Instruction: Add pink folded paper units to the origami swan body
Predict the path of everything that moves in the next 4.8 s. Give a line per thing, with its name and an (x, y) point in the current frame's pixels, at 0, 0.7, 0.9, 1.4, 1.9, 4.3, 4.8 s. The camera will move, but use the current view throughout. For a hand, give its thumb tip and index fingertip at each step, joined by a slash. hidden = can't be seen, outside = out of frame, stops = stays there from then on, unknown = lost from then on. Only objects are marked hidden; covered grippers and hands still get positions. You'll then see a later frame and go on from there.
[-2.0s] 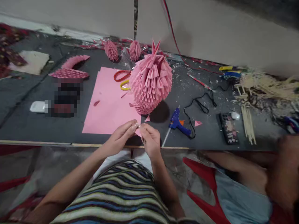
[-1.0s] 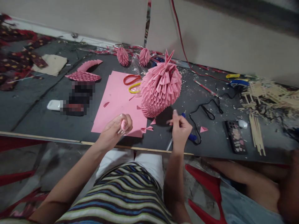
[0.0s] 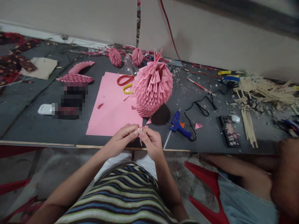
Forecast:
pink folded paper unit: (140, 131) (141, 140) (138, 141) (140, 129) (141, 130) hidden hidden
left hand: (141, 132)/(134, 141) (138, 137)/(132, 144) (138, 136)/(132, 145) (140, 124)/(134, 135) (141, 128)/(139, 134) (129, 70)/(133, 89) (131, 57)/(138, 72)
right hand: (140, 132)/(143, 145) (145, 139)/(147, 148) (158, 133)/(155, 143) (163, 118)/(158, 121) (141, 130)/(142, 139) (168, 61)/(162, 62) (162, 72)/(159, 53)

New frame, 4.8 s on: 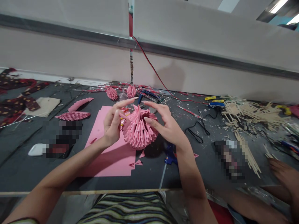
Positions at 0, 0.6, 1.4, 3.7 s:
left hand: (117, 112)/(125, 120) (120, 113)/(127, 121) (120, 113)/(130, 116) (129, 144)/(127, 142)
right hand: (145, 120)/(143, 104) (151, 121)/(148, 101) (146, 128)/(142, 109) (157, 111)/(148, 110)

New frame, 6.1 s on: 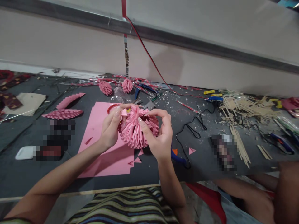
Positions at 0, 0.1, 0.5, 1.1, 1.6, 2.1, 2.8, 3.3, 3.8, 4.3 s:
blue hot glue gun: (175, 156) (175, 156) (175, 156) (175, 156) (169, 149) (176, 147) (201, 151) hidden hidden hidden
pink folded paper unit: (124, 113) (124, 113) (124, 121) (119, 131) (127, 119) (128, 119) (124, 121) (139, 124) (143, 117) (134, 116)
left hand: (119, 111)/(132, 115) (118, 111)/(133, 114) (114, 121)/(130, 128) (110, 129)/(112, 141) (126, 125)/(118, 136) (127, 123)/(117, 136) (124, 121)/(131, 114) (139, 130)/(149, 119) (132, 122)/(142, 116) (134, 124)/(136, 108)
right hand: (141, 120)/(148, 116) (140, 120)/(147, 116) (146, 119)/(147, 116) (176, 152)/(176, 139) (174, 154)/(174, 145) (175, 150)/(177, 144) (188, 140)/(183, 137) (178, 141)/(172, 132) (177, 141)/(170, 136) (177, 141)/(169, 134)

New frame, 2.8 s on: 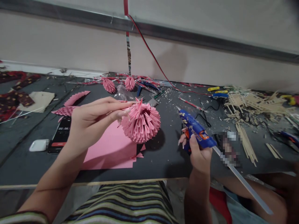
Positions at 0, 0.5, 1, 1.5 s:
pink folded paper unit: (126, 112) (139, 114) (144, 108) (135, 108)
left hand: (126, 113)/(132, 105) (140, 121)/(149, 109) (133, 113)/(142, 106) (136, 117)/(137, 99)
right hand: (189, 134)/(185, 132) (179, 134)/(173, 126) (178, 135)/(171, 130) (179, 134)/(171, 129)

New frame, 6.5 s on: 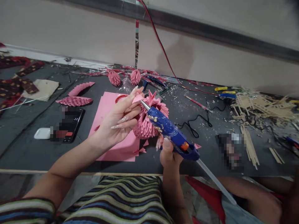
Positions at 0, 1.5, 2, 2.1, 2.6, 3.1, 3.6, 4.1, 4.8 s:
blue hot glue gun: hidden (179, 128) (179, 128) (179, 131) (157, 161) (157, 152) (158, 151) (160, 156) (158, 158)
pink folded paper unit: (138, 98) (122, 94) (121, 100) (120, 106) (124, 117) (130, 120) stops
left hand: (129, 96)/(137, 91) (120, 88)/(117, 98) (122, 93)/(118, 105) (122, 98)/(117, 109) (120, 114)/(122, 110) (130, 116)/(131, 113) (131, 114)/(131, 110) (128, 113)/(129, 110) (129, 115)/(130, 114)

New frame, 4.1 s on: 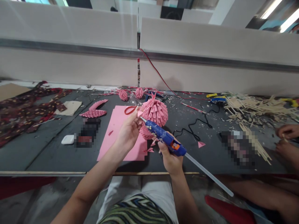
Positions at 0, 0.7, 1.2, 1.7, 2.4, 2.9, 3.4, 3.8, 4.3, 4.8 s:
blue hot glue gun: (164, 137) (163, 138) (165, 139) (165, 139) (168, 140) (170, 140) (180, 136) (177, 139) stops
pink folded paper unit: (140, 113) (139, 114) (139, 115) (140, 115) (140, 115) (140, 115) (142, 106) (155, 97) (159, 98) (159, 102)
left hand: (139, 109)/(139, 108) (139, 110)/(140, 110) (139, 111)/(140, 110) (139, 111)/(141, 110) (139, 111)/(139, 113) (138, 111)/(140, 112) (140, 100)/(140, 101) (157, 97)/(155, 97) (159, 98)/(157, 99) (157, 102)/(156, 101)
right hand: (156, 141)/(155, 143) (155, 142)/(155, 145) (154, 142)/(158, 147) (154, 142)/(156, 146) (156, 143)/(157, 147) (156, 144)/(157, 147) (172, 139)/(169, 143) stops

